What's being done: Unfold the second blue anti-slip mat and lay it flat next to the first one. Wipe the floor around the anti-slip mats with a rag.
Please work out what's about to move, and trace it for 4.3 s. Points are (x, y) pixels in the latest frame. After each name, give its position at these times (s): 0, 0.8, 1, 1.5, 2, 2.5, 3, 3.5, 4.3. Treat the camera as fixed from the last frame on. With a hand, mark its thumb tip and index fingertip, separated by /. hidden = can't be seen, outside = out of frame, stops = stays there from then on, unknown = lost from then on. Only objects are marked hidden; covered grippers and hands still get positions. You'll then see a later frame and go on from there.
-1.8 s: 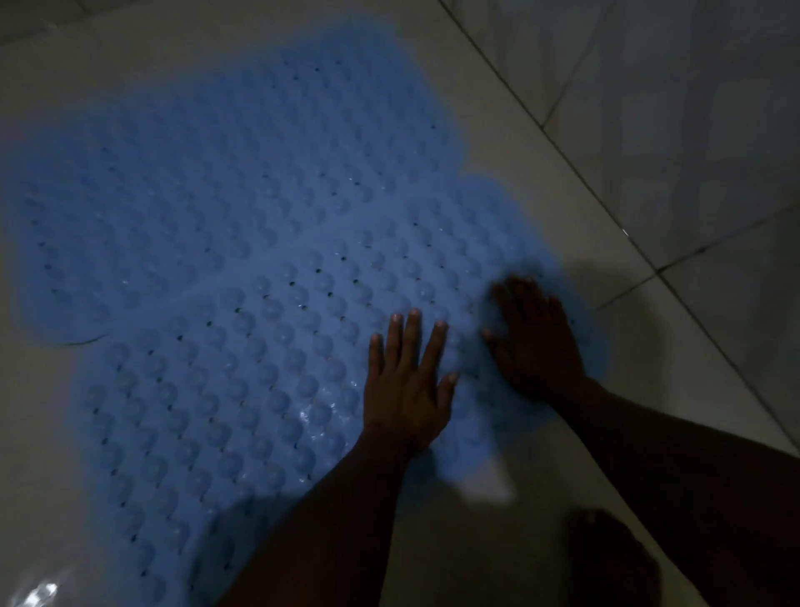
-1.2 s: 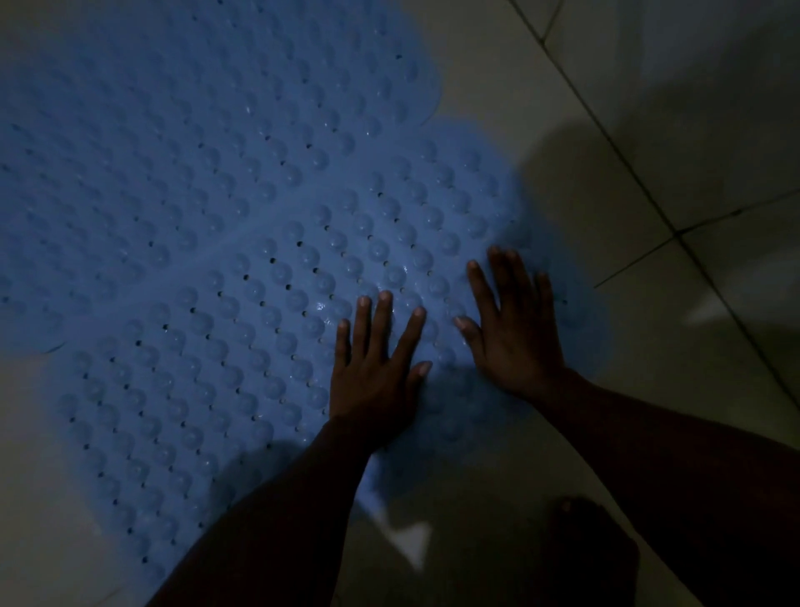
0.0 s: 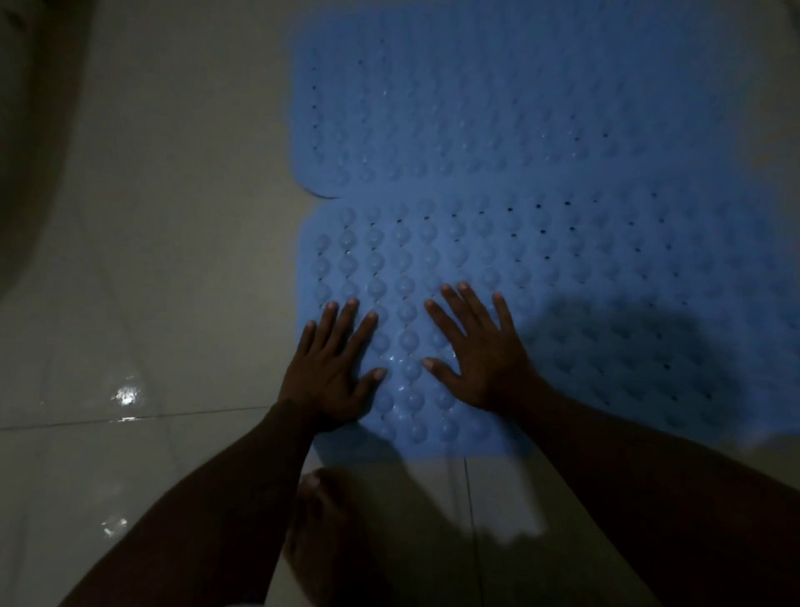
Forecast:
left hand: (382, 366)/(369, 312) (382, 364)/(369, 312) (383, 362)/(371, 307) (406, 257)/(400, 186) unknown
right hand: (429, 358)/(436, 303) (430, 357)/(436, 304) (429, 358)/(439, 312) (488, 231)/(496, 163) unknown

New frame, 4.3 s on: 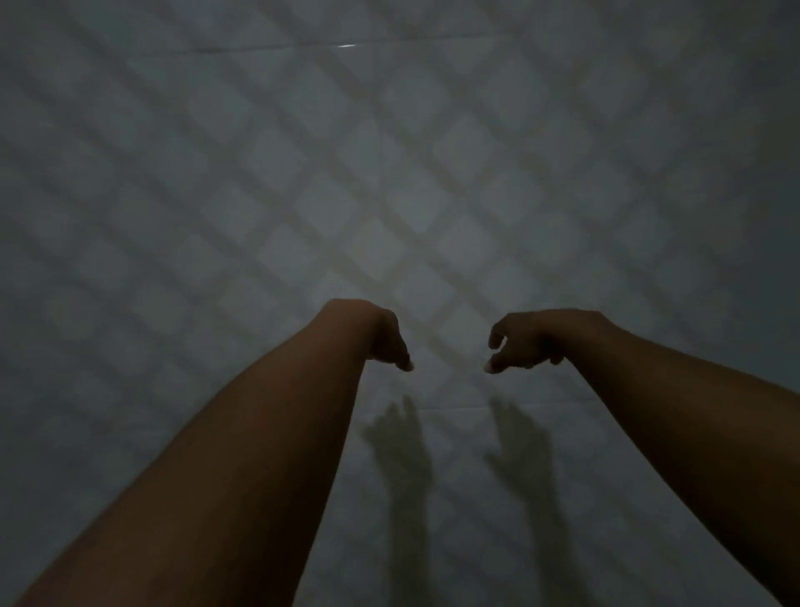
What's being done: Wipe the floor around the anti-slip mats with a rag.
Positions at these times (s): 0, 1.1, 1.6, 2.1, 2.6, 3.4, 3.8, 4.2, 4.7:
dark gray and purple rag: hidden hidden hidden hidden outside (287, 420) outside hidden hidden

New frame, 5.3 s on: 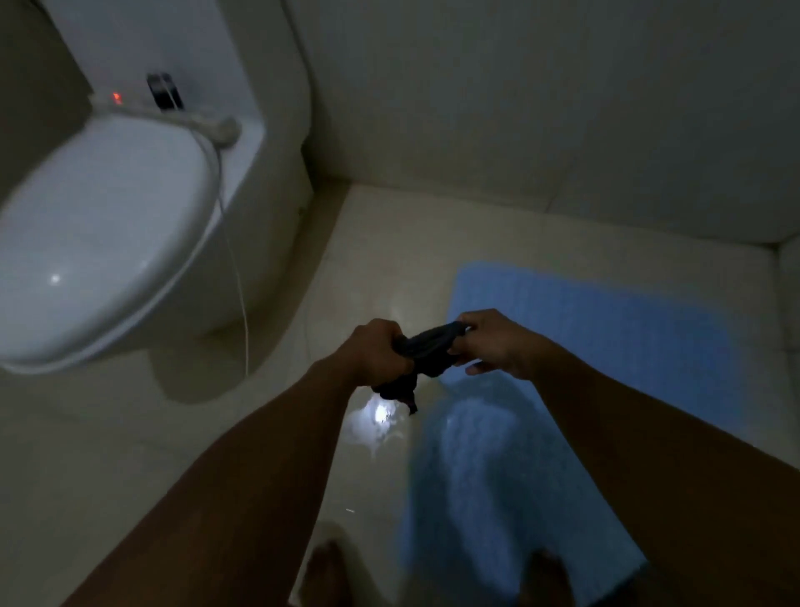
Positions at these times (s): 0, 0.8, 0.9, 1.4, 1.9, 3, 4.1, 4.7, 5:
dark gray and purple rag: (422, 355) (390, 482) (389, 486) (390, 479) (399, 399) (427, 273) (499, 242) (499, 246) (528, 249)
left hand: (409, 364)/(403, 353) (388, 529)/(381, 512) (402, 524)/(390, 507) (410, 513)/(407, 481) (420, 421)/(414, 393) (444, 283)/(438, 264) (505, 257)/(507, 238) (474, 300)/(478, 276) (498, 297)/(473, 279)
right hand: (455, 350)/(452, 345) (428, 461)/(420, 453) (434, 463)/(430, 447) (436, 452)/(443, 427) (447, 405)/(450, 394) (476, 309)/(491, 293) (477, 311)/(491, 293) (490, 265)/(492, 246) (531, 271)/(528, 254)

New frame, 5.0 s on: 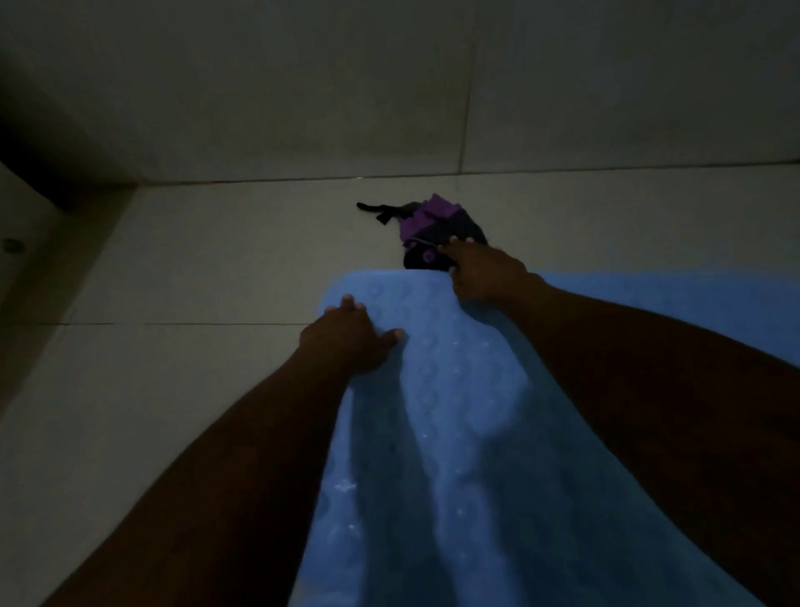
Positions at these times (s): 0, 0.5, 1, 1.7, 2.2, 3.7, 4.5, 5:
dark gray and purple rag: (439, 233) (587, 236) (737, 243) outside outside outside outside outside
left hand: (401, 330)/(356, 306) (705, 475)/(633, 382) (705, 487)/(631, 382) (711, 491)/(635, 384) outside outside outside outside
right hand: (452, 270)/(442, 243) (594, 267)/(590, 246) (755, 274)/(754, 266) outside outside outside outside outside

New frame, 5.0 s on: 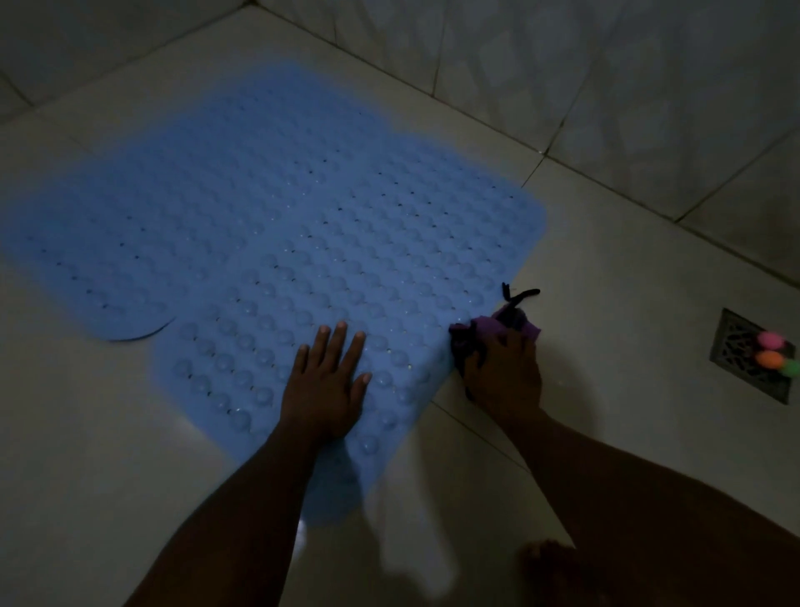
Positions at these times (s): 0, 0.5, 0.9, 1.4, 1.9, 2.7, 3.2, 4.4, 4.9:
dark gray and purple rag: (492, 340) (414, 456) (383, 540) (390, 503) (251, 527) (175, 442) (160, 410) outside (25, 42)
left hand: (366, 372)/(356, 330) (350, 413)/(342, 370) (346, 487)/(322, 441) (396, 530)/(388, 481) (259, 546)/(239, 505) (216, 477)/(198, 436) (127, 397)/(127, 378) outside outside
right hand: (472, 351)/(480, 328) (391, 468)/(406, 447) (371, 415)/(382, 421) (362, 382)/(370, 349) (309, 400)/(319, 359) (284, 404)/(307, 345) (280, 404)/(304, 344) (41, 207)/(44, 201) outside

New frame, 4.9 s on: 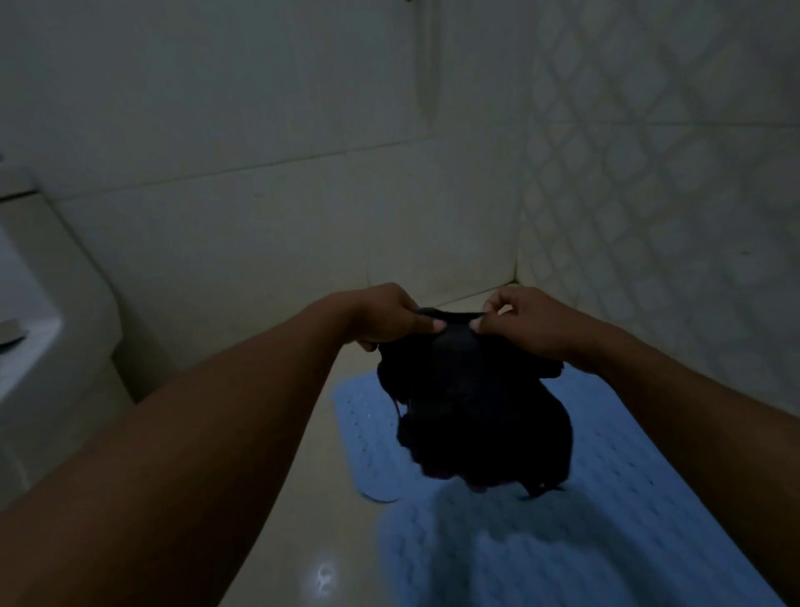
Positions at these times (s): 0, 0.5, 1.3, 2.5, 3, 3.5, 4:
dark gray and purple rag: (475, 400) (480, 279) hidden hidden hidden hidden hidden
left hand: (444, 321)/(424, 334) (448, 224)/(420, 257) unknown
right hand: (470, 320)/(484, 325) (484, 232)/(503, 242) unknown

